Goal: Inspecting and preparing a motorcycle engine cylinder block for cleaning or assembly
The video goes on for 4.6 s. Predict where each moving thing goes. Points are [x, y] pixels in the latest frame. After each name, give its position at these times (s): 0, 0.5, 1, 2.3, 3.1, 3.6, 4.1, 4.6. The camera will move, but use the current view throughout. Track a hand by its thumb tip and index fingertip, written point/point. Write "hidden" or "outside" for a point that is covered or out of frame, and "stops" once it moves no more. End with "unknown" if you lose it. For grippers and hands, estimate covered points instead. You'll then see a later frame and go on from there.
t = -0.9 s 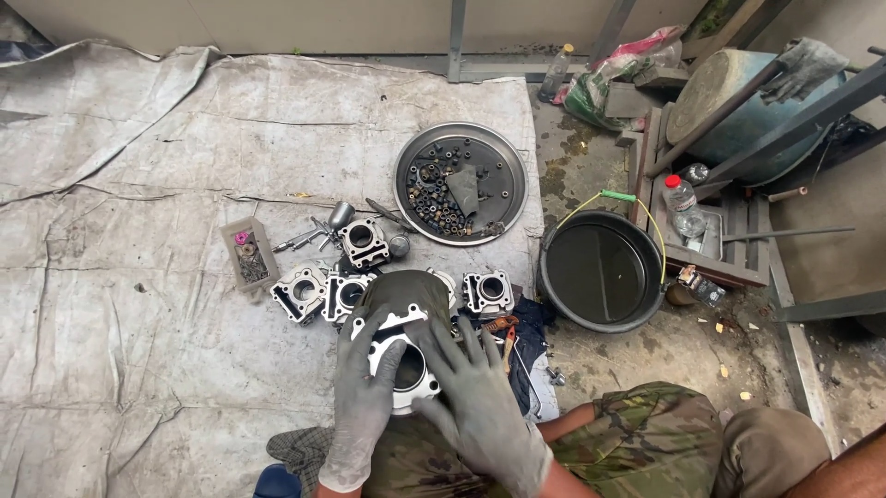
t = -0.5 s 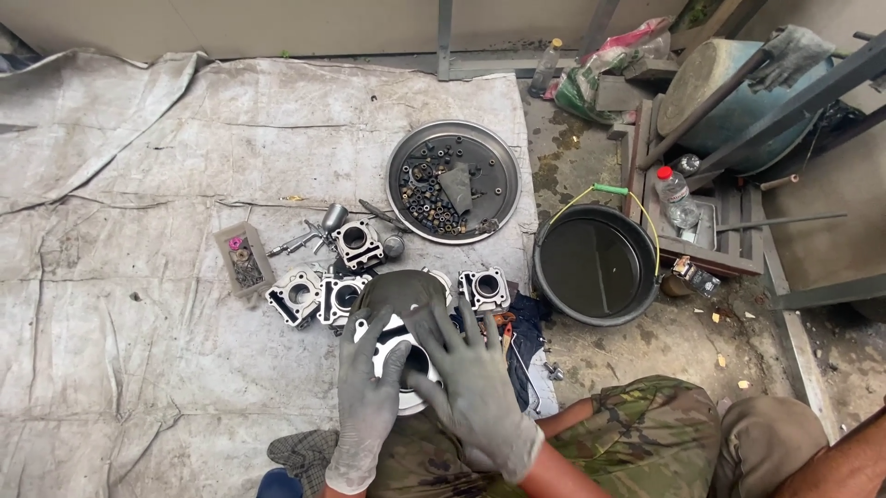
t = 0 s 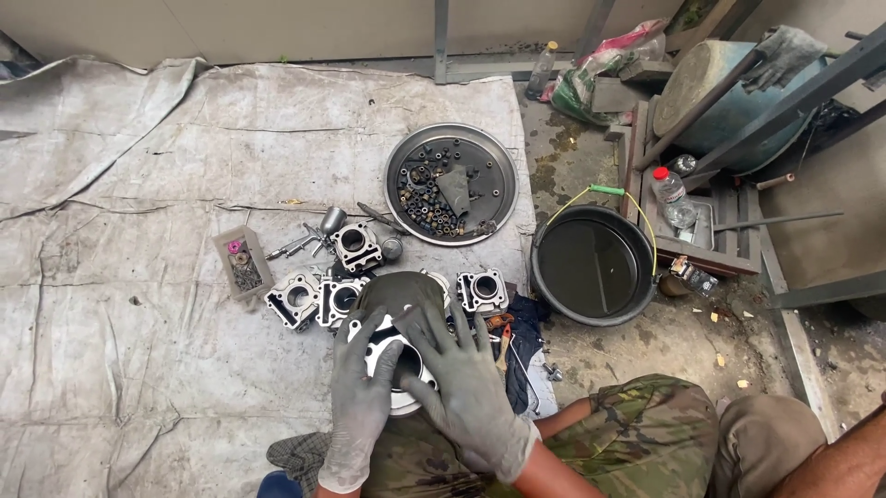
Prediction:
silver engine cylinder block: [396, 365] [393, 363] [400, 365] [395, 367] [396, 367] [397, 374] [380, 385] [388, 376]
small piece of sandpaper: [404, 317] [418, 344] [431, 370] hidden hidden hidden hidden [453, 360]
left hand: [395, 344]/[382, 313] [392, 342]/[381, 313] [400, 345]/[384, 315] [398, 346]/[383, 316] [400, 348]/[375, 309] [416, 351]/[393, 308] [389, 376]/[353, 303] [365, 353]/[348, 323]
right hand: [398, 386]/[400, 318] [400, 408]/[408, 333] [399, 450]/[424, 374] [405, 424]/[416, 353] [427, 406]/[425, 365] [453, 392]/[449, 366] [430, 386]/[421, 366] [467, 377]/[458, 353]

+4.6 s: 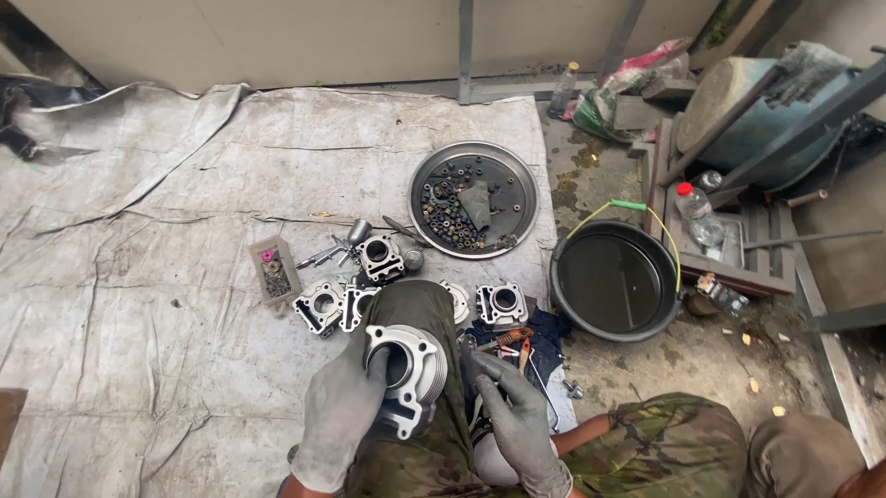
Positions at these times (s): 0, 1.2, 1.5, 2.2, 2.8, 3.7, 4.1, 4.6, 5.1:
small piece of sandpaper: [467, 362] hidden hidden hidden hidden hidden [427, 363] stops
left hand: [382, 351]/[368, 323] [395, 354]/[394, 324] stops
right hand: [480, 380]/[472, 356] [396, 382]/[401, 321] [399, 407]/[407, 336] [403, 417]/[414, 348] [406, 427]/[417, 355] [406, 416]/[416, 347] [412, 429]/[418, 368] [408, 442]/[424, 369] [408, 442]/[421, 369]

